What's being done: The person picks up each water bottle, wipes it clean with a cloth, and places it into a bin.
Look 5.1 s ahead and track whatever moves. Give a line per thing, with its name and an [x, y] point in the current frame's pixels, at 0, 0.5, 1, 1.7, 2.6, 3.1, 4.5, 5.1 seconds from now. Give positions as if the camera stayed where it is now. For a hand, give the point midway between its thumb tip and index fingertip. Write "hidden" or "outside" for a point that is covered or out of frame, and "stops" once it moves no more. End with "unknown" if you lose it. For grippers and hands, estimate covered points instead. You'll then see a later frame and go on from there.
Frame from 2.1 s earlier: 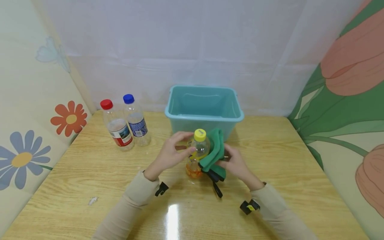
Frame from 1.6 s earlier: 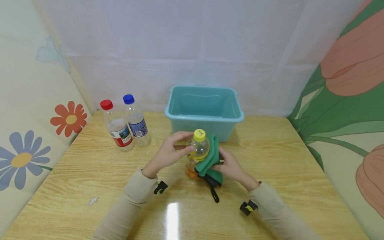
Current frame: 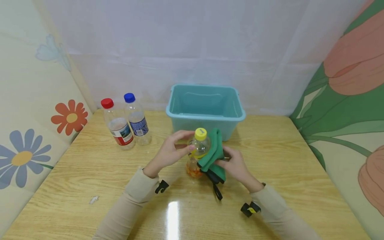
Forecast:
green cloth with black trim: [214, 156] [216, 154] [221, 153] [224, 154] [226, 153] [221, 150] [213, 156] [212, 159]
right hand: [216, 155] [219, 155] [226, 154] [230, 155] [232, 154] [228, 149] [214, 156] [211, 158]

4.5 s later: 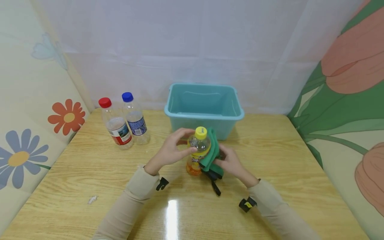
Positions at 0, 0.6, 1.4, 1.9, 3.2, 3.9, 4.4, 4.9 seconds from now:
green cloth with black trim: [212, 155] [211, 158] [215, 151] [221, 148] [222, 151] [217, 147] [214, 148] [211, 152]
right hand: [213, 155] [210, 157] [217, 152] [226, 149] [227, 153] [223, 149] [217, 149] [213, 154]

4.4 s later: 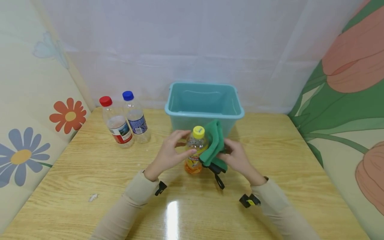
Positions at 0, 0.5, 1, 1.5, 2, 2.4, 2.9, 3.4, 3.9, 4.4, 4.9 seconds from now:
green cloth with black trim: [214, 147] [211, 150] [210, 155] [209, 156] [211, 153] [214, 149] [219, 149] [221, 150] [221, 150] [219, 148] [214, 145]
right hand: [217, 148] [213, 153] [211, 157] [209, 159] [213, 154] [218, 152] [224, 152] [226, 154] [226, 154] [225, 149] [219, 143]

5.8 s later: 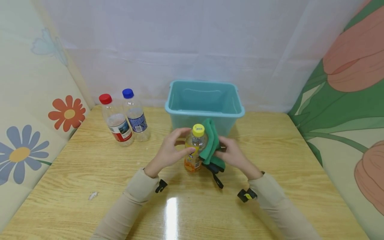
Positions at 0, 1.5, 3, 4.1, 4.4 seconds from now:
yellow-capped bottle with orange label: [195, 149] [195, 149] [196, 148] [201, 94] [199, 76]
green cloth with black trim: [211, 146] [210, 151] [234, 150] [243, 154] [243, 154]
left hand: [196, 140] [195, 140] [199, 145] [202, 90] [201, 71]
right hand: [213, 147] [210, 151] [243, 153] [250, 156] [251, 156]

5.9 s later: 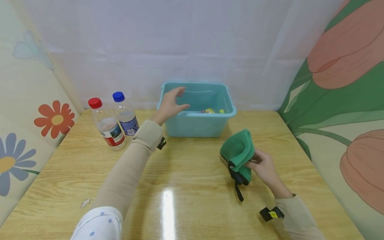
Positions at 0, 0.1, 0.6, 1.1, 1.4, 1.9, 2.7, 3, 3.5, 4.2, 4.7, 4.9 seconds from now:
red-capped clear water bottle: [109, 126] [109, 126] [109, 126] [109, 126] [109, 126] [109, 126] [109, 126] [109, 126] [109, 125] [107, 131] [113, 136] [117, 136]
left hand: [190, 96] [188, 96] [179, 108] [170, 121] [162, 126] [144, 134] [109, 132] [102, 128] [105, 123] [103, 129] [111, 138] [115, 139]

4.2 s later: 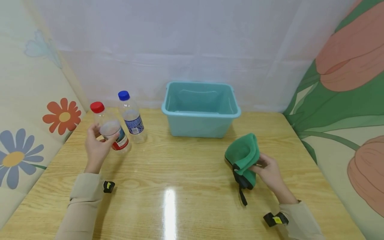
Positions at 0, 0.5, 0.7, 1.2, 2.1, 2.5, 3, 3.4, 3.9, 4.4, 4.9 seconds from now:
green cloth with black trim: [242, 159] [242, 159] [242, 160] [241, 159] [238, 157] [234, 155] [228, 153] [225, 151] [221, 147] [215, 149] [213, 150]
red-capped clear water bottle: [112, 129] [117, 134] [121, 135] [134, 135] [165, 137] [177, 141] [189, 146] [195, 153] stops
left hand: [109, 127] [116, 136] [119, 137] [132, 139] [166, 140] [178, 143] [191, 148] [197, 154] stops
right hand: [252, 160] [251, 160] [251, 161] [250, 161] [246, 159] [242, 157] [236, 154] [233, 152] [228, 149] [220, 149] [215, 152]

